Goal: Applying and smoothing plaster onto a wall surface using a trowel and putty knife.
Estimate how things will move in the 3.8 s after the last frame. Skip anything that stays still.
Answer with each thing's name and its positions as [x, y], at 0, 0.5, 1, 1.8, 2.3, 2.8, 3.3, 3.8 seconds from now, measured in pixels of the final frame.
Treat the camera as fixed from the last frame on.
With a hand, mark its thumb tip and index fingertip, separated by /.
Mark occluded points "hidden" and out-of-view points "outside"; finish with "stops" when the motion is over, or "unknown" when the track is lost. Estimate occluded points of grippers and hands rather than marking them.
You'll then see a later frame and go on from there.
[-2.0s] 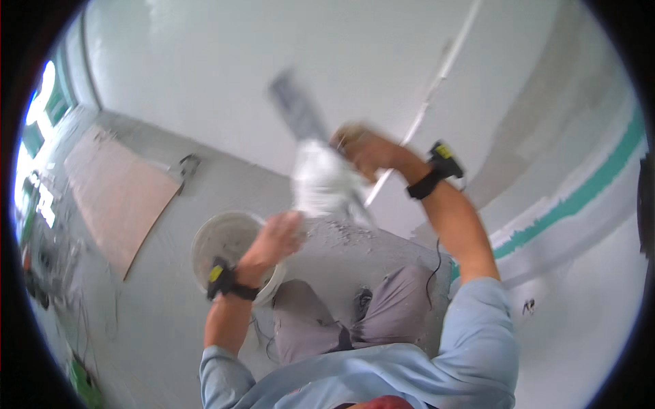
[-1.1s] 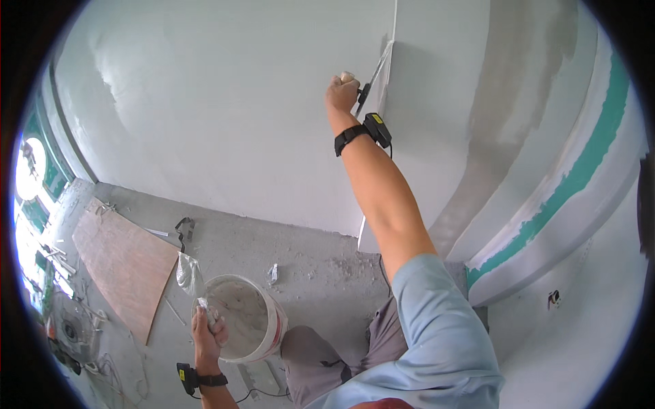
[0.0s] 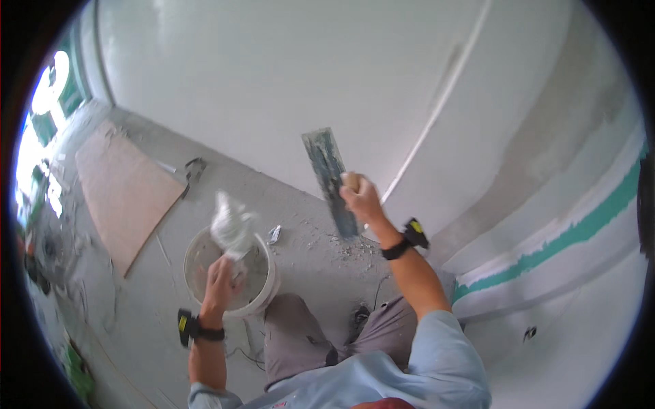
rectangular steel trowel with wooden handle: [332, 184] [357, 240] [385, 212] [423, 233] [383, 230] [244, 269] [276, 247] [274, 255]
wide putty knife: [231, 235] [282, 216] [228, 248] [251, 282] [242, 265] [221, 233] [244, 224] [231, 181]
left hand: [224, 255]/[238, 258] [275, 263]/[271, 243] [210, 258]/[200, 267] [240, 277]/[235, 279] [220, 265]/[217, 268] [207, 262]/[206, 248] [226, 246]/[227, 221] [215, 210]/[225, 226]
right hand: [343, 187]/[347, 182] [359, 231]/[367, 229] [397, 214]/[400, 217] [436, 240]/[427, 231] [397, 222]/[385, 220] [253, 253]/[236, 249] [288, 222]/[265, 210] [291, 242]/[266, 234]

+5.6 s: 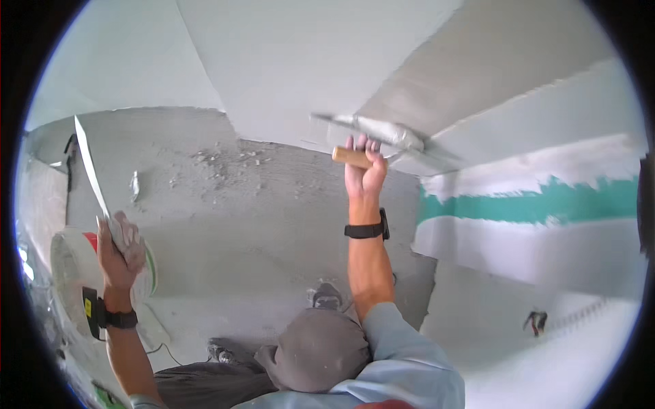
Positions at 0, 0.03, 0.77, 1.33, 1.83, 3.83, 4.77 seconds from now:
rectangular steel trowel with wooden handle: [381, 138] [389, 132] [556, 7] [497, 215] hidden hidden [144, 23]
wide putty knife: [95, 179] [97, 174] [67, 169] [92, 210] [90, 214] hidden [30, 207]
left hand: [102, 218]/[123, 218] [103, 212]/[124, 212] [79, 211]/[100, 202] [77, 212]/[93, 190] [66, 213]/[86, 193] [36, 266]/[61, 254] [52, 256]/[59, 242]
right hand: [368, 152]/[375, 152] [377, 145]/[383, 143] [576, 46]/[564, 23] [551, 225]/[523, 174] unknown

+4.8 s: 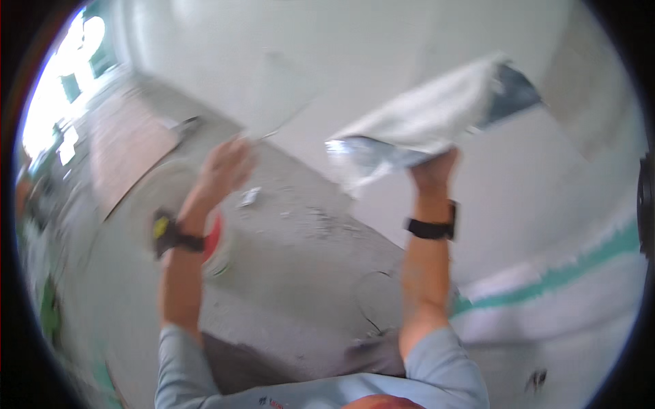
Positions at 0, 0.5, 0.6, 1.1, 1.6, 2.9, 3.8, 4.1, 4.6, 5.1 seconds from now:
rectangular steel trowel with wooden handle: [435, 121] [478, 143] [412, 129] [334, 158] [329, 172] [443, 285] [573, 183] [606, 122] [513, 173] [420, 279]
wide putty knife: [274, 104] [366, 183] [352, 171] [305, 109] [298, 124] [297, 100] [325, 123] [337, 119] [423, 193] [309, 91]
left hand: [253, 149]/[265, 151] [333, 189]/[325, 208] [325, 179]/[322, 199] [276, 147]/[276, 137] [266, 149]/[270, 119] [284, 138]/[281, 134] [309, 159]/[314, 159] [319, 158]/[326, 163] [386, 201]/[384, 222] [297, 141]/[311, 159]
right hand: [459, 139]/[440, 123] [472, 154]/[454, 125] [409, 155]/[402, 136] [339, 151]/[325, 136] [360, 148]/[334, 129] [434, 289]/[438, 287] [576, 196]/[575, 191] [616, 137]/[613, 129] [481, 198]/[477, 172] [420, 286]/[421, 280]

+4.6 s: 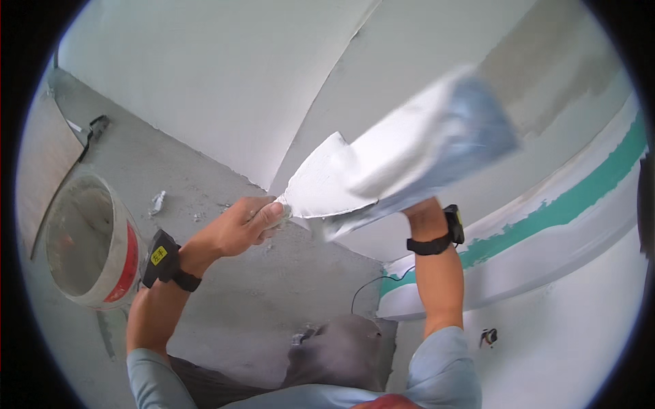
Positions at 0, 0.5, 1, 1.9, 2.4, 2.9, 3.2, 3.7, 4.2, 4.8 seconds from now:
rectangular steel trowel with wooden handle: [420, 153] [330, 260] [331, 243] [516, 102] [344, 252] [351, 242] [404, 202] [508, 110] hidden outside
wide putty knife: [319, 187] [179, 88] [177, 124] [182, 115] [140, 149] [149, 165] [113, 195] [107, 13] hidden hidden
left hand: [279, 206]/[281, 225] [171, 152]/[189, 170] [167, 164]/[181, 180] [169, 156]/[186, 179] [138, 162]/[156, 167] [152, 183]/[153, 167] [104, 216]/[110, 220] unknown
right hand: [385, 182]/[378, 155] [332, 267]/[330, 261] [324, 250]/[326, 247] [500, 100]/[498, 96] [343, 260]/[345, 258] [348, 249]/[350, 246] [403, 214]/[408, 209] [516, 117]/[509, 116] unknown

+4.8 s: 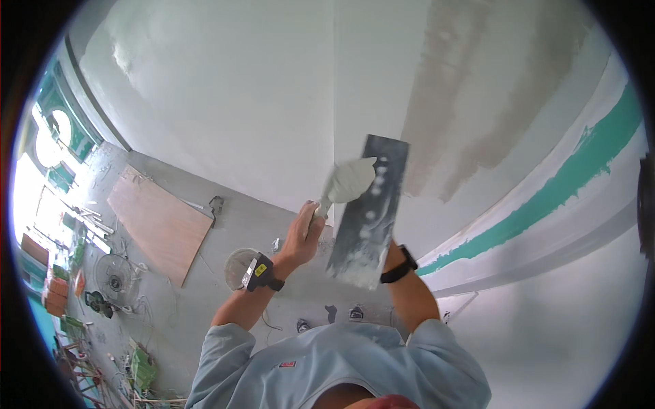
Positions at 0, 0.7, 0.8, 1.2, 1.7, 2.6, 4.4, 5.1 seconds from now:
rectangular steel trowel with wooden handle: [368, 212] [458, 138] [481, 84] [468, 33] [422, 185] [439, 157] [421, 156] outside
wide putty knife: [343, 186] [280, 244] [279, 261] [266, 312] [264, 283] [380, 216] [338, 206] [268, 232]
left hand: [323, 218]/[326, 207] [280, 264]/[280, 262] [280, 284]/[279, 282] [275, 324]/[273, 324] [258, 302]/[261, 309] [351, 232]/[356, 248] [320, 223]/[330, 236] [263, 256]/[272, 268]
right hand: [376, 203]/[365, 191] [474, 141]/[459, 122] [492, 94]/[485, 87] [487, 31]/[492, 29] [414, 192]/[420, 190] [422, 175]/[415, 174] [416, 160]/[408, 151] outside

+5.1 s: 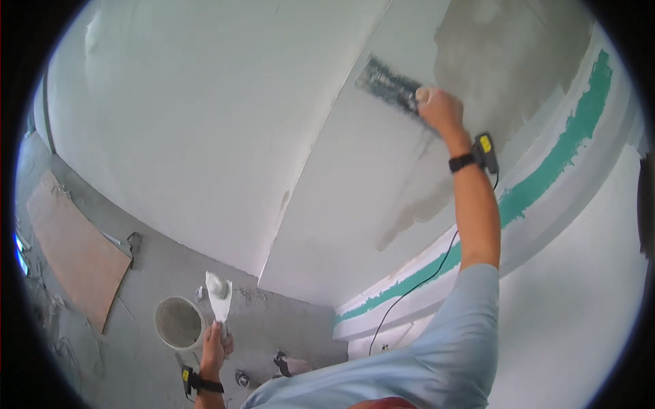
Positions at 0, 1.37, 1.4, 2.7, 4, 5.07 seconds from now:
rectangular steel trowel with wooden handle: [404, 94] [314, 327] [317, 329] [178, 277] [204, 303] [209, 335]
wide putty knife: [219, 299] [175, 353] [174, 356] [203, 381] [189, 373] outside
white plaster bucket with red and green label: [180, 323] [180, 323] [180, 323] [191, 331] [188, 325] [195, 348]
left hand: [217, 323]/[226, 334] [183, 372]/[196, 378] [183, 374]/[196, 380] [204, 372]/[211, 366] [191, 368]/[199, 365] outside/[232, 406]
right hand: [424, 98]/[425, 93] [311, 328]/[313, 324] [312, 329]/[316, 323] [177, 273]/[182, 265] [194, 304]/[194, 302] [200, 334]/[210, 332]

